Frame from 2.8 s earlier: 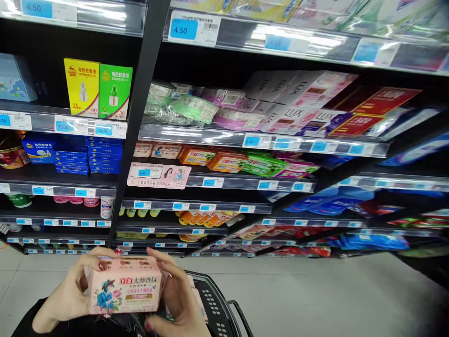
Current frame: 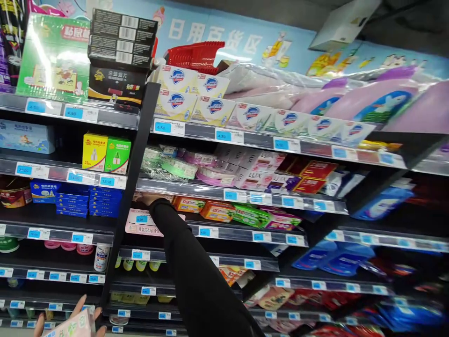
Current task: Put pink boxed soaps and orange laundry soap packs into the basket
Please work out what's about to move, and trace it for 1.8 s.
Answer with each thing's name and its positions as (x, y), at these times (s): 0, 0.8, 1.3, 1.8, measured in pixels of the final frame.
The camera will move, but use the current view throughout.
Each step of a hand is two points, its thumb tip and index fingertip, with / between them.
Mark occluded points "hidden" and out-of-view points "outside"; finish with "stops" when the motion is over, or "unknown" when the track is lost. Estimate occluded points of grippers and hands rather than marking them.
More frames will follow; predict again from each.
pink boxed soap: hidden (146, 199) outside outside

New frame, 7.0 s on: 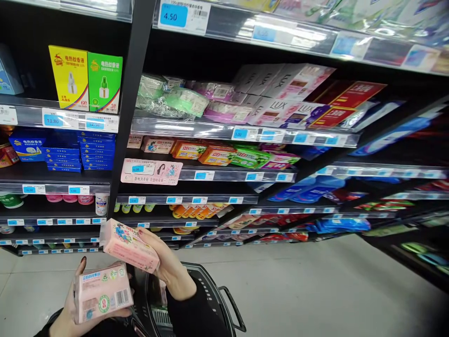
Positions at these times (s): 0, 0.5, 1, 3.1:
pink boxed soap: (130, 246) (190, 299) (152, 300) (185, 275)
left hand: (83, 258)/(118, 268) (94, 263)/(121, 264) (94, 263)/(123, 267) (90, 273)/(106, 262)
right hand: (138, 234)/(138, 237) (157, 260)/(144, 253) (164, 280)/(146, 264) (200, 266)/(164, 249)

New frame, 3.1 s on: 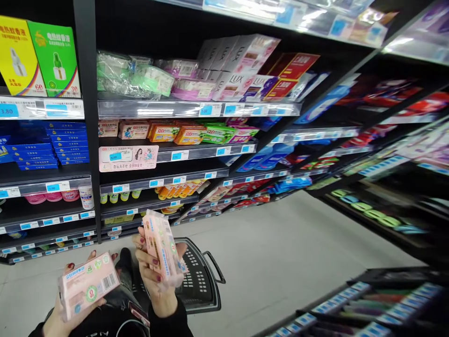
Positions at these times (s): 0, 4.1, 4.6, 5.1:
pink boxed soap: (89, 285) hidden hidden (75, 294)
pink boxed soap: (163, 248) (170, 198) (144, 227) (110, 263)
right hand: (176, 237)/(144, 229) (150, 199)/(150, 202) unknown

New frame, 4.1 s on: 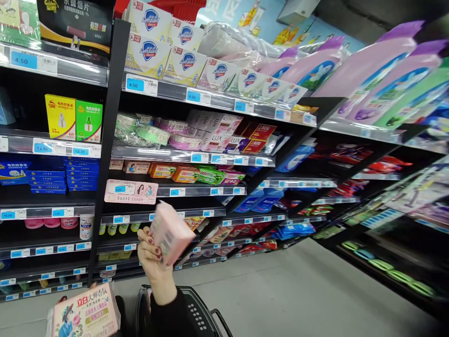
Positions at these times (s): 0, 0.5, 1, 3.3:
pink boxed soap: hidden hidden (67, 336) (133, 323)
pink boxed soap: (170, 234) (147, 259) (115, 293) (174, 315)

